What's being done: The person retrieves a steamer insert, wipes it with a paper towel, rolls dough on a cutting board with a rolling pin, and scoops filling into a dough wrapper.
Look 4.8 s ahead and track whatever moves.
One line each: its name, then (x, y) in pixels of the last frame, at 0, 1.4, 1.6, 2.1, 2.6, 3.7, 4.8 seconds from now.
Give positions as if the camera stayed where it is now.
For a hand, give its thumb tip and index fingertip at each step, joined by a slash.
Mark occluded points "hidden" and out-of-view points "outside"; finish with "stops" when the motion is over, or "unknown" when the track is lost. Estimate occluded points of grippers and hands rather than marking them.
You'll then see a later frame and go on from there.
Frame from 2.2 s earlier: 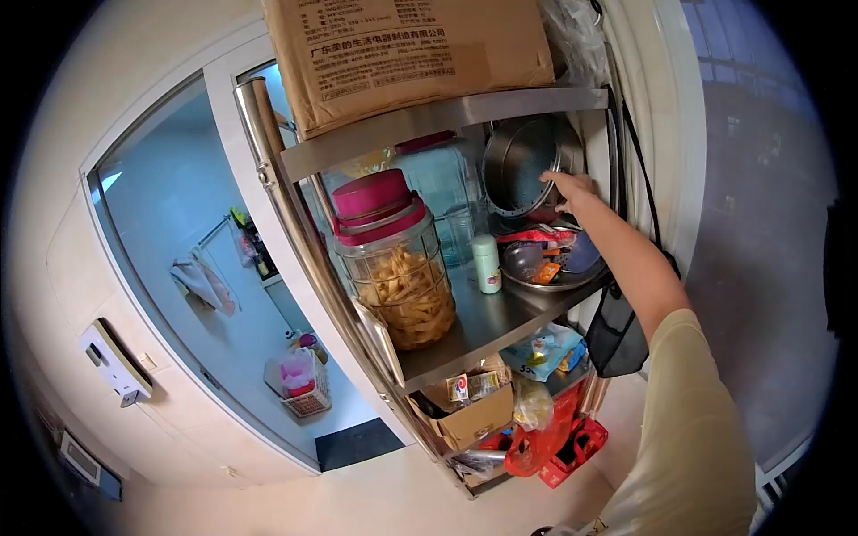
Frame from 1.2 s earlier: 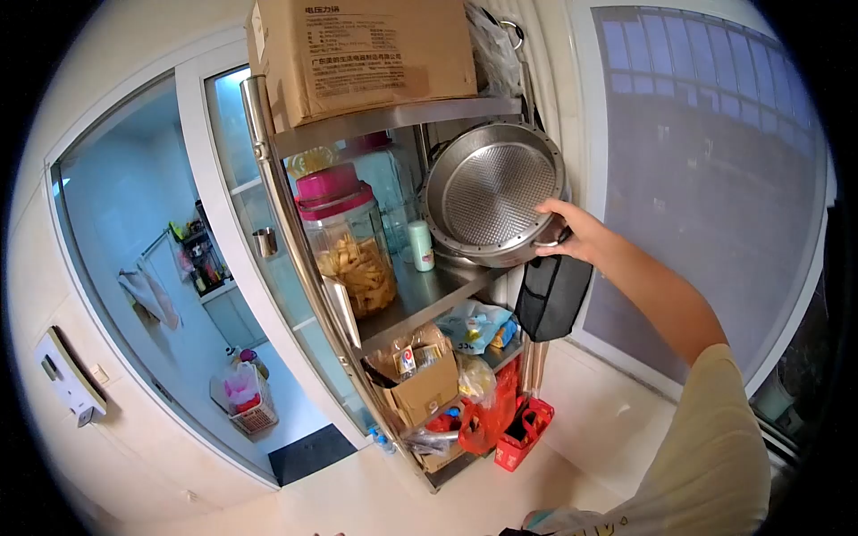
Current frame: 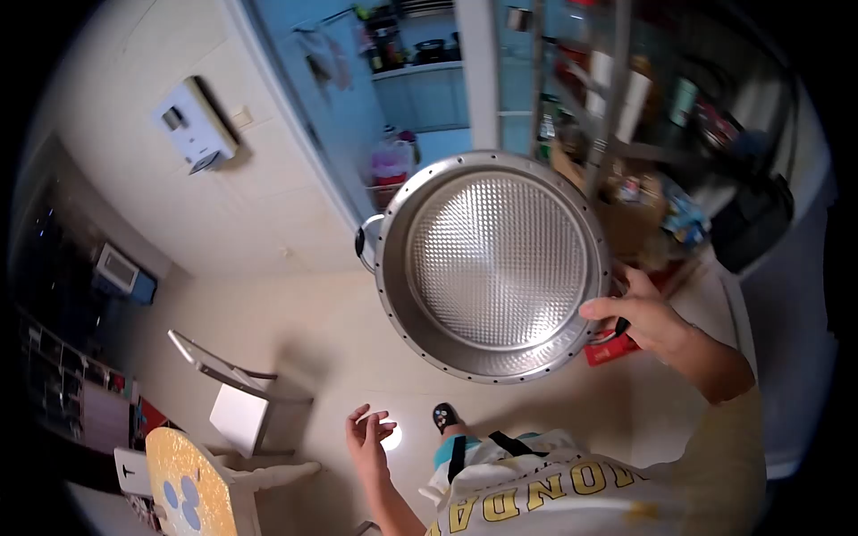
stainless steel steamer insert: (491, 265) (408, 98) (447, 76) (492, 55) (552, 47) (601, 19) (600, 40)
left hand: (372, 416)/(368, 407) (378, 83)/(379, 86) (423, 61)/(422, 63) (464, 46)/(464, 49) (534, 32)/(532, 33) (585, 6)/(585, 10) (588, 31)/(588, 33)
right hand: (589, 307)/(585, 271) (429, 81)/(431, 93) (474, 61)/(463, 68) (521, 41)/(514, 46) (573, 42)/(569, 46) (619, 16)/(619, 17) (616, 35)/(615, 37)

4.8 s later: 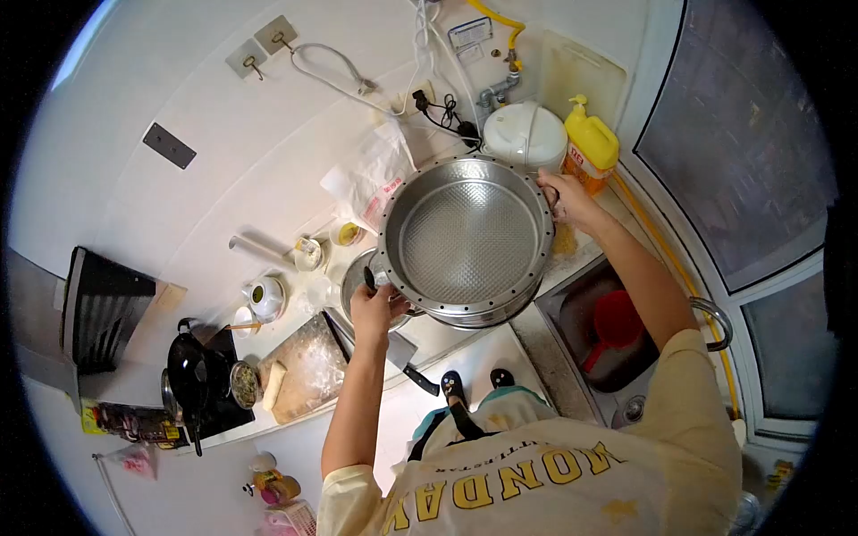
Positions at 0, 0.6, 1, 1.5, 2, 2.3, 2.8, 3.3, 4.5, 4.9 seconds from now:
white ceramic teapot of oil: (265, 296) (265, 296) (265, 296) (265, 296) (265, 296) (265, 296) (265, 296) (257, 302) (443, 255) (494, 263)
left hand: (389, 284)/(392, 284) (391, 286)/(390, 289) (385, 305)/(384, 309) (336, 448)/(338, 450) (266, 403)/(265, 405) (258, 383)/(259, 385) (243, 399)/(242, 398) (250, 435)/(248, 437) (301, 364)/(288, 349) (329, 373)/(316, 359)
right hand: (544, 170)/(545, 193) (538, 169)/(532, 187) (542, 170)/(535, 178) (602, 313)/(598, 296) (288, 343)/(289, 323) (282, 341)/(289, 323) (259, 305)/(267, 299) (264, 298)/(275, 305) (531, 224)/(555, 280) (562, 207)/(591, 249)

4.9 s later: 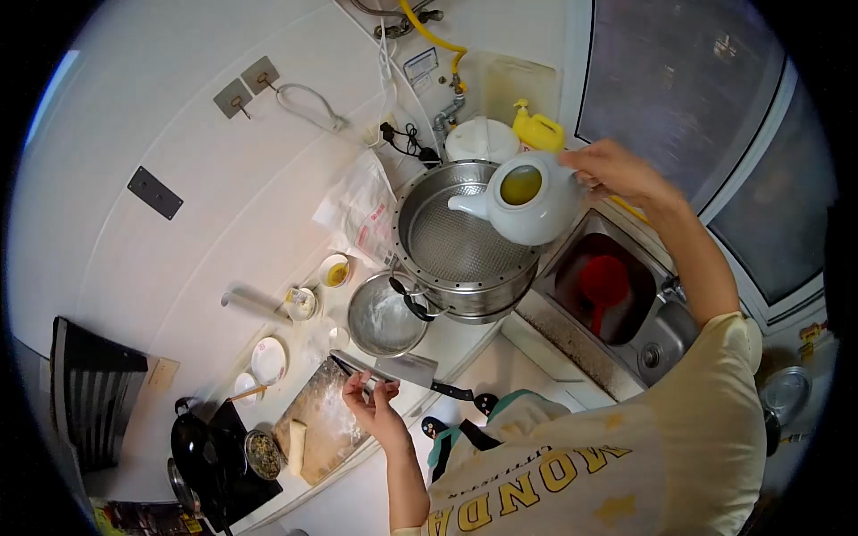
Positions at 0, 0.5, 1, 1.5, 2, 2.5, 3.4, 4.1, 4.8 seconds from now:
stainless steel steamer insert: (466, 230) (466, 230) (466, 230) (466, 230) (466, 230) (466, 230) (466, 230) (470, 234) (536, 202)
white ceramic teapot of oil: (532, 197) (534, 185) (536, 175) (538, 162) (322, 318) (263, 355) (265, 362) stops
left hand: (379, 385)/(360, 375) (387, 395)/(366, 388) (382, 398)/(362, 392) (393, 355)/(379, 345) (348, 419)/(338, 418) (310, 474)/(305, 476) (293, 397)/(287, 395) (405, 281)/(416, 286) (421, 236)/(442, 253)
right hand: (561, 153)/(589, 174) (556, 142)/(587, 160) (580, 141)/(607, 163) (598, 147)/(586, 163) (371, 297)/(375, 321) (273, 346)/(278, 353) (293, 360)/(295, 352) (522, 163)/(522, 174) (634, 143)/(621, 153)

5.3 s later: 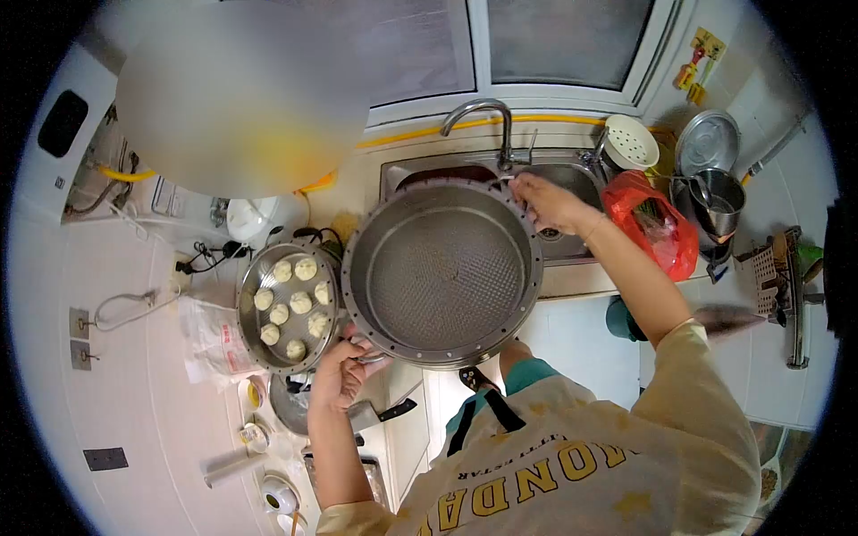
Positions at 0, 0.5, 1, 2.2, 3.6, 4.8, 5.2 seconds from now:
stainless steel steamer insert: (442, 272) (433, 222) (445, 202) (408, 183) (404, 175) stops
red plastic water ladle: (453, 211) (453, 211) (453, 211) (453, 211) (453, 211) (453, 211) (469, 232)
left hand: (356, 343)/(362, 335) (407, 270)/(406, 266) (419, 244)/(418, 240) (376, 221)/(363, 208) (381, 201)/(359, 195) (373, 216)/(372, 215) (380, 221)/(372, 214)
right hand: (513, 184)/(509, 195) (520, 148)/(517, 140) (533, 168)/(532, 153) (580, 203)/(583, 187) (588, 214)/(592, 200) (521, 229)/(517, 221) (477, 259)/(479, 260)

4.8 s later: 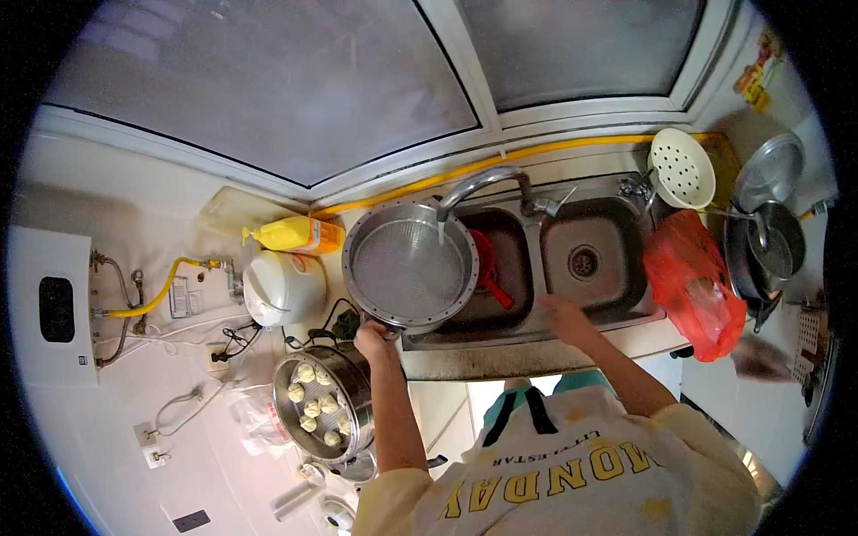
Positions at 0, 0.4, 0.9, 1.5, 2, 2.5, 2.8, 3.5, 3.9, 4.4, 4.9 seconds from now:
stainless steel steamer insert: (409, 265) (403, 255) (414, 255) (418, 259) (375, 273) (371, 286) (352, 317) (398, 486) outside outside outside
red plastic water ladle: (481, 259) (495, 274) (491, 292) (534, 274) (584, 284) (458, 420) stops
left hand: (377, 327)/(376, 327) (386, 328)/(378, 314) (392, 329)/(389, 318) (403, 331)/(398, 323) (373, 331)/(336, 321) (392, 364)/(341, 357) (382, 392)/(330, 396) outside outside outside outside
right hand: (545, 313)/(542, 299) (506, 307)/(510, 306) (511, 302)/(524, 302) (581, 336)/(592, 314) (607, 317)/(601, 319) (541, 204)/(563, 191) (533, 192)/(547, 179) (584, 337)/(592, 302) (493, 478)/(479, 461) (397, 522)/(385, 519) outside

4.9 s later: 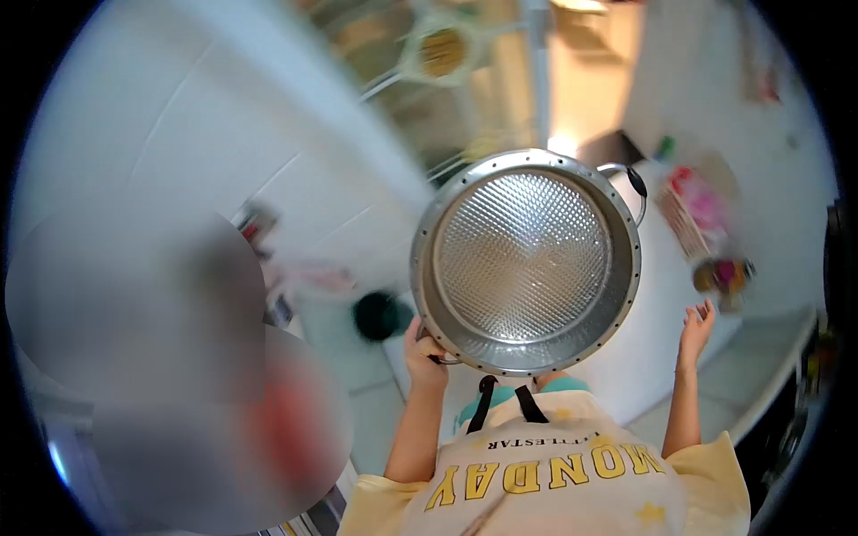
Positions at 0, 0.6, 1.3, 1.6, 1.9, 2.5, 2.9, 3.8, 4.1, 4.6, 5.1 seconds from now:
stainless steel steamer insert: (526, 263) (308, 517) outside outside outside outside outside (547, 184) (600, 81) outside outside
left hand: (435, 344)/(435, 313) outside outside outside outside outside outside (531, 257)/(528, 258) (582, 107)/(583, 107) outside outside
right hand: (693, 309)/(706, 300) (550, 228)/(556, 211) (590, 223)/(594, 220) (591, 237)/(595, 238) (620, 268)/(625, 271) (621, 275)/(626, 279) (633, 266)/(638, 268) (729, 288)/(729, 290) (722, 164)/(722, 166) (702, 55)/(701, 58) outside

